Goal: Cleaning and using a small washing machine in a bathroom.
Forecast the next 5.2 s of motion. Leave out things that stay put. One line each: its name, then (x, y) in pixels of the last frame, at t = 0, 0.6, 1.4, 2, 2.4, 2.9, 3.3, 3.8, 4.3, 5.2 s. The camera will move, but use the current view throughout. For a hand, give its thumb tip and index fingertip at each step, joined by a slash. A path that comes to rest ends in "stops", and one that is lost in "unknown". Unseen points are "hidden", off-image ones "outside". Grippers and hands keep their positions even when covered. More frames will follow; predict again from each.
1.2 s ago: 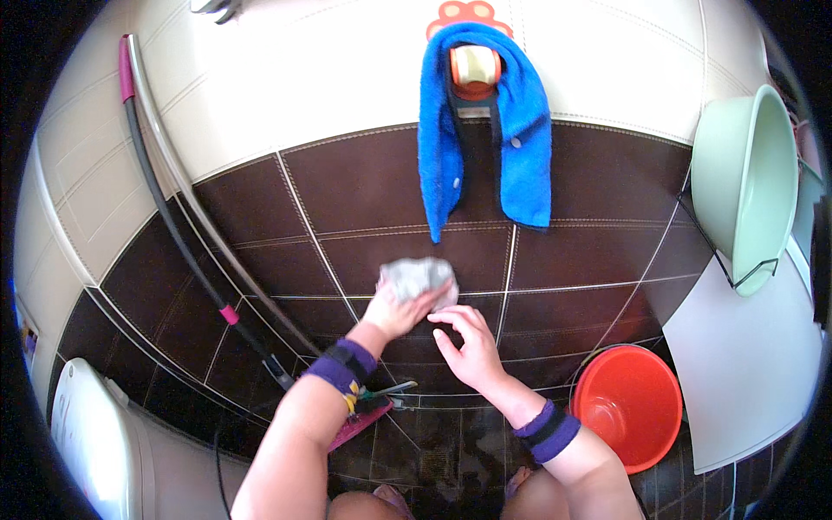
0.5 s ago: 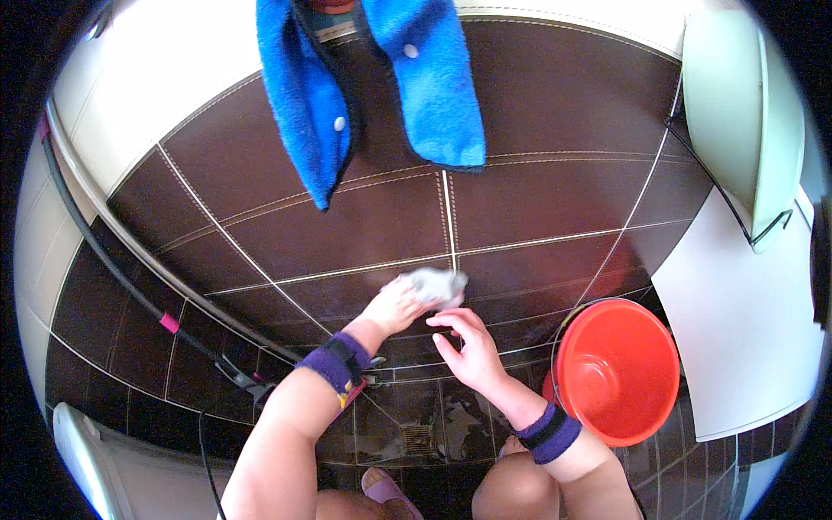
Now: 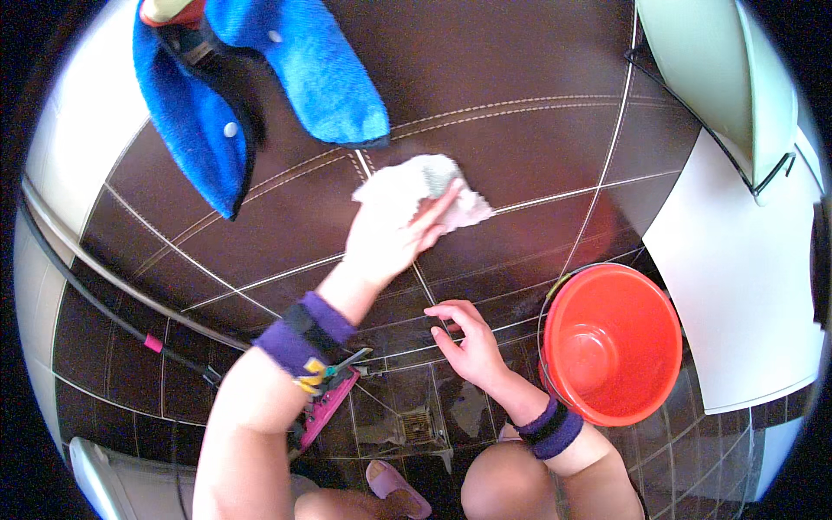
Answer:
grey-white cleaning cloth: (426, 186) (395, 268) (429, 223) (257, 254) (317, 313) (222, 302) (248, 319) (256, 331) (313, 356) (304, 390)
silver metal-handled floor squeegee: (123, 286) (123, 286) (123, 286) (123, 286) (123, 286) (123, 286) (123, 286) (123, 286) (126, 353) (168, 328)
left hand: (434, 226)/(455, 180) (397, 289)/(412, 270) (434, 265)/(442, 239) (307, 266)/(286, 240) (351, 324)/(325, 304) (280, 275)/(240, 271) (278, 298)/(237, 300) (264, 308)/(246, 327) (297, 364)/(302, 353) (286, 378)/(275, 365)
right hand: (438, 328)/(432, 308) (414, 289)/(411, 263) (448, 227)/(441, 212) (242, 271)/(227, 240) (302, 343)/(289, 326) (222, 338)/(210, 311) (257, 353)/(246, 333) (276, 352)/(270, 339) (279, 391)/(270, 376) (253, 367)/(254, 354)

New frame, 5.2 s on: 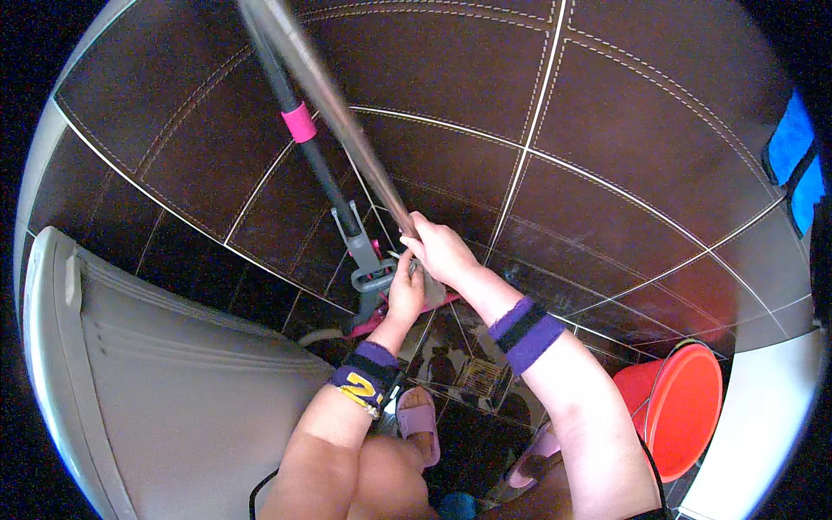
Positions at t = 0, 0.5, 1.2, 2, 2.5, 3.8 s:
grey-white cleaning cloth: (430, 289) (432, 284) (437, 282) (500, 252) (514, 267) (566, 296)
silver metal-handled floor squeegee: (341, 120) (371, 118) (361, 98) (372, 126) stops
left hand: (419, 264)/(411, 242) (422, 267)/(406, 240) (430, 269)/(416, 249) (529, 288)/(526, 254) (503, 259)/(503, 252) (550, 306)/(569, 292)
right hand: (403, 235)/(411, 219) (395, 216)/(406, 203) (402, 215)/(413, 202) (538, 307)/(535, 297) (508, 278)/(508, 257) (572, 318)/(570, 301)

